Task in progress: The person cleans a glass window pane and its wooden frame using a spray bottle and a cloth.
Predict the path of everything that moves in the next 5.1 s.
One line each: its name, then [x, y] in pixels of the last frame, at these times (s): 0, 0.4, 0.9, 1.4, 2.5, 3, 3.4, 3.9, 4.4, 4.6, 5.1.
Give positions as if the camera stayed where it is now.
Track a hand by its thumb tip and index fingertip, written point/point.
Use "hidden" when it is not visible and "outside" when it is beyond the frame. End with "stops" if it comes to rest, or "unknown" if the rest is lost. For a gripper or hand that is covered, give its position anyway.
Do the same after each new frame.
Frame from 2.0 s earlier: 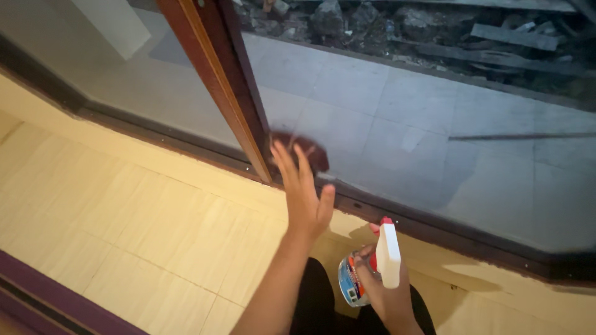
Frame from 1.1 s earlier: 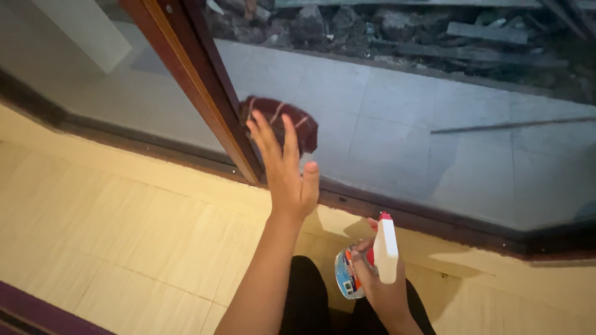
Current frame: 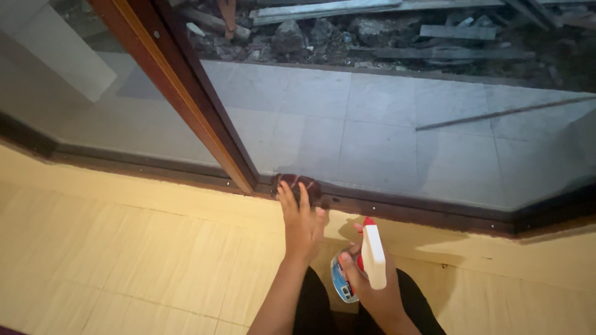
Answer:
dark maroon striped cloth: [296, 189] [289, 104] [304, 169] [357, 160] [264, 168] [335, 191] [253, 118] [263, 148] [315, 185] [272, 157] [289, 186]
spray bottle with white and red trigger: [359, 266] [366, 270] [388, 273] [407, 269] [400, 269] [398, 267] [392, 264] [393, 263] [398, 265] [395, 265] [387, 264]
left hand: [320, 206]/[299, 181] [329, 147]/[311, 104] [333, 184]/[313, 156] [386, 192]/[380, 158] [282, 176]/[253, 159] [350, 204]/[336, 178] [276, 139]/[264, 114] [283, 159]/[272, 135] [327, 200]/[335, 178] [287, 171]/[285, 149] [305, 196]/[292, 175]
right hand: [344, 256]/[355, 228] [354, 258]/[369, 229] [377, 260]/[392, 233] [396, 256]/[413, 230] [390, 255]/[405, 229] [390, 255]/[405, 232] [385, 252]/[400, 230] [384, 251]/[402, 226] [389, 253]/[398, 237] [387, 253]/[399, 236] [378, 253]/[392, 231]

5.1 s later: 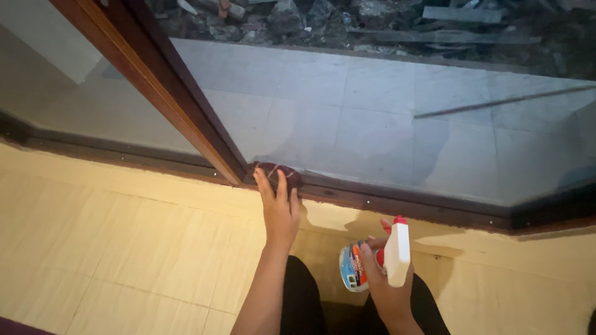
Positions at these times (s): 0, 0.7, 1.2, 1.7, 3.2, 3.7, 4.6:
dark maroon striped cloth: [277, 177] [308, 167] [257, 139] [266, 150] [287, 163] [351, 162] [311, 182]
spray bottle with white and red trigger: [374, 259] [382, 261] [383, 262] [384, 263] [407, 267] [402, 267] [378, 264]
left hand: [294, 187]/[280, 166] [326, 183]/[320, 159] [290, 154]/[261, 131] [294, 159]/[271, 133] [313, 171]/[285, 147] [377, 189]/[376, 159] [338, 197]/[310, 169]
right hand: [366, 248]/[380, 226] [373, 250]/[387, 230] [375, 251]/[384, 239] [374, 251]/[384, 238] [399, 255]/[413, 240] [393, 254]/[406, 240] [368, 253]/[387, 230]

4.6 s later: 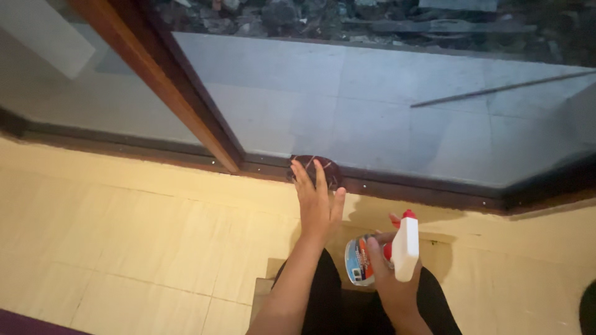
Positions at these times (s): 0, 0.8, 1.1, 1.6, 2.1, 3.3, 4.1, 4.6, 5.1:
dark maroon striped cloth: [314, 173] [274, 158] [255, 116] [333, 185] [390, 109] [313, 127] [345, 130] [354, 163] [366, 73]
spray bottle with white and red trigger: [382, 253] [370, 250] [375, 253] [404, 261] [412, 262] [449, 255] [451, 258] [447, 255] [439, 254]
left hand: [341, 188]/[313, 161] [294, 167]/[278, 142] [286, 133]/[265, 102] [355, 202]/[351, 177] [399, 135]/[428, 115] [338, 151]/[343, 124] [364, 159]/[380, 136] [361, 185]/[382, 168] [395, 114]/[409, 77]
right hand: [372, 243]/[390, 219] [361, 240]/[377, 218] [367, 240]/[377, 225] [397, 248]/[418, 228] [405, 250]/[427, 229] [428, 244]/[435, 239] [433, 246]/[440, 239] [429, 242]/[448, 215] [424, 243]/[432, 236]

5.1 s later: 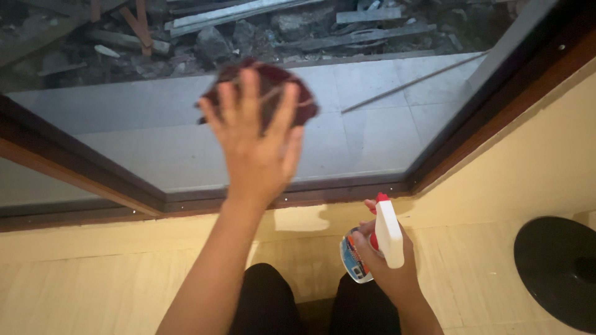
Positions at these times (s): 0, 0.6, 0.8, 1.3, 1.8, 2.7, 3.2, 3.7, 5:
dark maroon striped cloth: [258, 98] [283, 170] [293, 116] [313, 181] [343, 137] [370, 167] [379, 178] [306, 185] [255, 269]
spray bottle with white and red trigger: [371, 244] [379, 243] [382, 243] [395, 243] [405, 245] [415, 251] [415, 253] [394, 248] [349, 246]
left hand: [295, 128]/[294, 95] [304, 187]/[312, 167] [321, 145]/[331, 118] [308, 195]/[337, 180] [344, 158]/[374, 143] [364, 192]/[388, 174] [372, 205]/[395, 191] [307, 207]/[326, 193] [241, 266]/[250, 244]
right hand: [356, 237]/[362, 229] [365, 234]/[378, 205] [370, 234]/[384, 206] [383, 232]/[399, 205] [393, 232]/[410, 206] [405, 238]/[421, 214] [405, 240]/[422, 217] [383, 236]/[394, 214] [338, 234]/[352, 209]

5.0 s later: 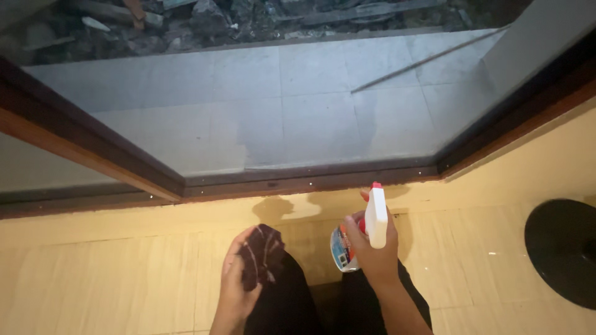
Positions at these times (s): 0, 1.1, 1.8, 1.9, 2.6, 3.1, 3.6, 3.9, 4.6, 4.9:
dark maroon striped cloth: [262, 255] [326, 295] [372, 256] [421, 226] [401, 162] [416, 161] [406, 165] [375, 171] [416, 164] [372, 150]
spray bottle with white and red trigger: [359, 233] [323, 242] [307, 228] [300, 229] [294, 239] [293, 236] [289, 237] [286, 235] [285, 245] [283, 242]
left hand: [247, 253]/[256, 230] [335, 265]/[328, 237] [318, 238]/[315, 216] [308, 240]/[307, 217] [299, 246]/[300, 226] [299, 239]/[300, 226] [294, 241]/[295, 226] [289, 238]/[291, 224] [292, 251]/[293, 235] [288, 249]/[289, 233]
right hand: [348, 220]/[363, 195] [318, 259]/[320, 209] [389, 248]/[399, 239] [435, 225]/[451, 224] [379, 177]/[396, 156] [396, 171]/[421, 150] [391, 171]/[413, 155] [365, 178]/[383, 162] [397, 166]/[431, 150] [357, 162]/[375, 142]

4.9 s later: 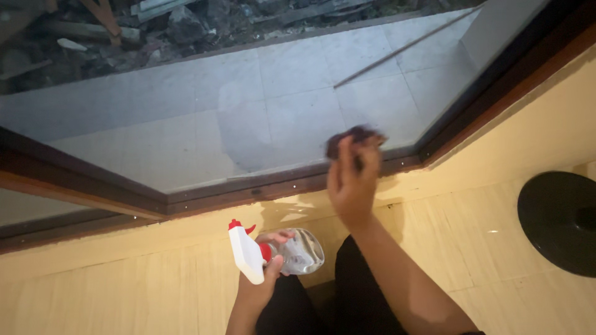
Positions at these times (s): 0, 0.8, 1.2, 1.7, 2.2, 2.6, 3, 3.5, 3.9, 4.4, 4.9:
dark maroon striped cloth: [354, 148] [336, 174] [411, 153] [419, 149] [363, 163] [434, 117] [409, 146] [359, 166] [454, 101] [410, 152] [319, 172]
spray bottle with white and red trigger: [276, 251] [274, 251] [273, 253] [273, 254] [273, 252] [272, 250] [256, 253] [257, 246] [243, 257] [241, 263] [253, 262]
left hand: [281, 259]/[281, 242] [276, 255]/[278, 238] [276, 256]/[278, 239] [277, 257]/[279, 240] [275, 256]/[277, 240] [274, 254]/[275, 237] [258, 256]/[256, 240] [267, 247]/[252, 231] [249, 252]/[247, 244] [247, 258]/[243, 252] [259, 257]/[256, 251]
right hand: [341, 162]/[355, 140] [328, 183]/[338, 166] [398, 159]/[420, 142] [399, 153]/[425, 138] [350, 174]/[356, 157] [416, 132]/[447, 108] [393, 154]/[419, 134] [350, 177]/[348, 160] [435, 117]/[478, 93] [398, 157]/[428, 137] [313, 185]/[305, 169]

